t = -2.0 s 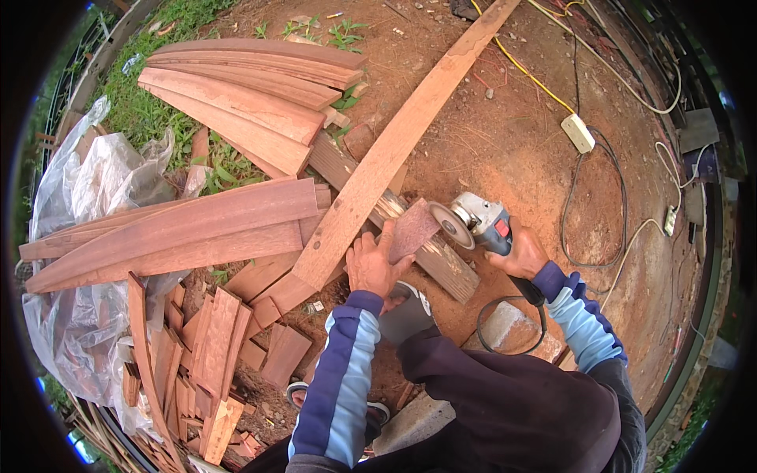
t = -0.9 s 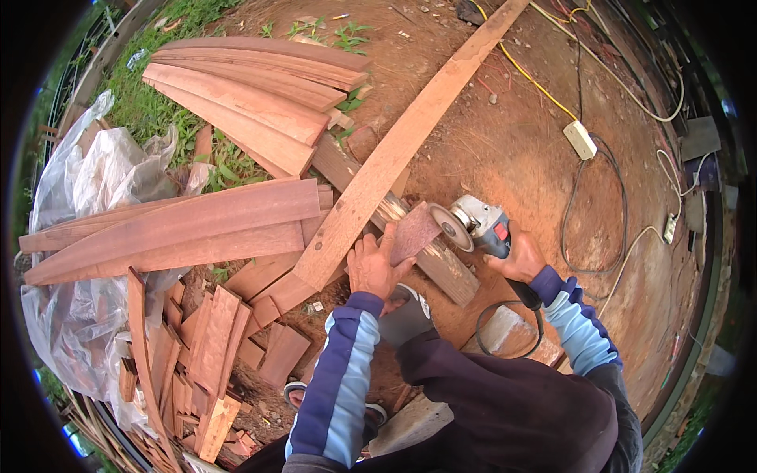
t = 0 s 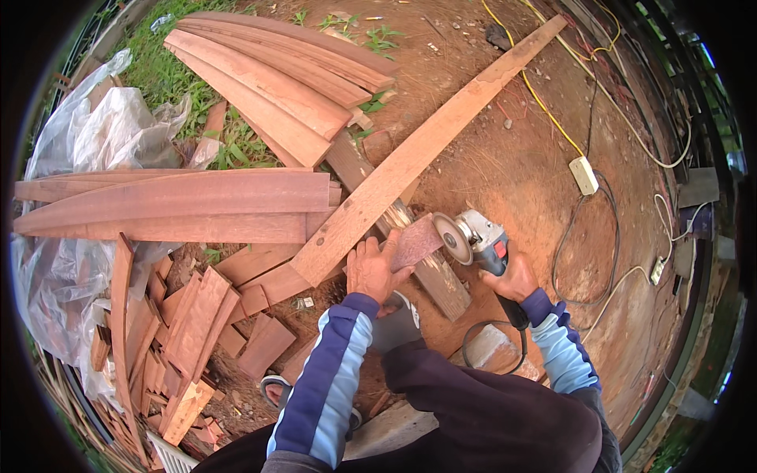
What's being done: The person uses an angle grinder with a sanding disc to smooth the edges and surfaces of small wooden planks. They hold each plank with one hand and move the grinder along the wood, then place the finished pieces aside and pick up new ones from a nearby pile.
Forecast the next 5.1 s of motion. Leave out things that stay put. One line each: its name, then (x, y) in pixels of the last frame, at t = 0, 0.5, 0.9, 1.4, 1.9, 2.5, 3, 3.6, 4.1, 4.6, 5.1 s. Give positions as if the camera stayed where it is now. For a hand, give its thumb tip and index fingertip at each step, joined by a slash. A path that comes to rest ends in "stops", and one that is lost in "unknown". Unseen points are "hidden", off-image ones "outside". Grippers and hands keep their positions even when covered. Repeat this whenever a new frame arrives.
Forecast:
angle grinder with sanding disc: (488, 248) (488, 246) (489, 244) (489, 244) (488, 244) (487, 240) (487, 240) (487, 240) (486, 240) (498, 237) (507, 233)
small reddish-brown wooden plank: (409, 246) (408, 246) (407, 246) (406, 246) (406, 247) (406, 247) (405, 247) (405, 247) (405, 249) (406, 258) (316, 338)
right hand: (483, 272)/(502, 250) (483, 270)/(501, 248) (483, 269)/(501, 246) (482, 269)/(501, 244) (482, 268)/(501, 243) (481, 265)/(500, 240) (481, 266)/(500, 240) (480, 263)/(499, 239) (480, 264)/(499, 240) (488, 260)/(508, 241) (494, 247)/(507, 231)

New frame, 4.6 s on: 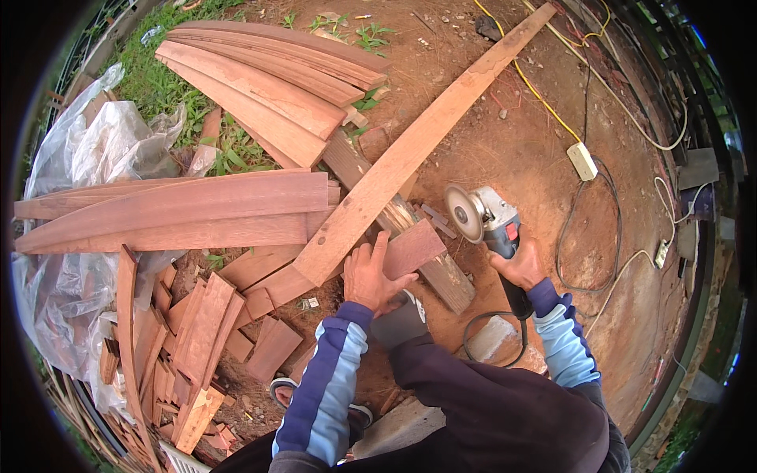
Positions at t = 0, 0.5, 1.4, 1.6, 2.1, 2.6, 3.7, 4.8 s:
angle grinder with sanding disc: (499, 228) (508, 224) (508, 224) (508, 224) (508, 224) (506, 224) (507, 237) (498, 254)
small reddish-brown wooden plank: (407, 252) (320, 336) (314, 356) (313, 360) (302, 366) (311, 361) (311, 361) hidden
small reddish-brown wooden plank: (273, 350) (273, 350) (273, 350) (273, 350) (273, 350) (279, 342) (415, 246) (412, 242)
left hand: (408, 278)/(385, 233) (347, 341)/(317, 303) (363, 345)/(318, 325) (366, 343)/(326, 322) (353, 345)/(317, 322) (290, 358)/(262, 334) (409, 269)/(400, 228) (408, 266)/(392, 226)
right hand: (490, 252)/(509, 232) (496, 238)/(508, 222) (495, 241)/(508, 225) (495, 240)/(508, 225) (498, 240)/(509, 224) (494, 243)/(510, 225) (496, 258)/(514, 238) (495, 279)/(512, 257)

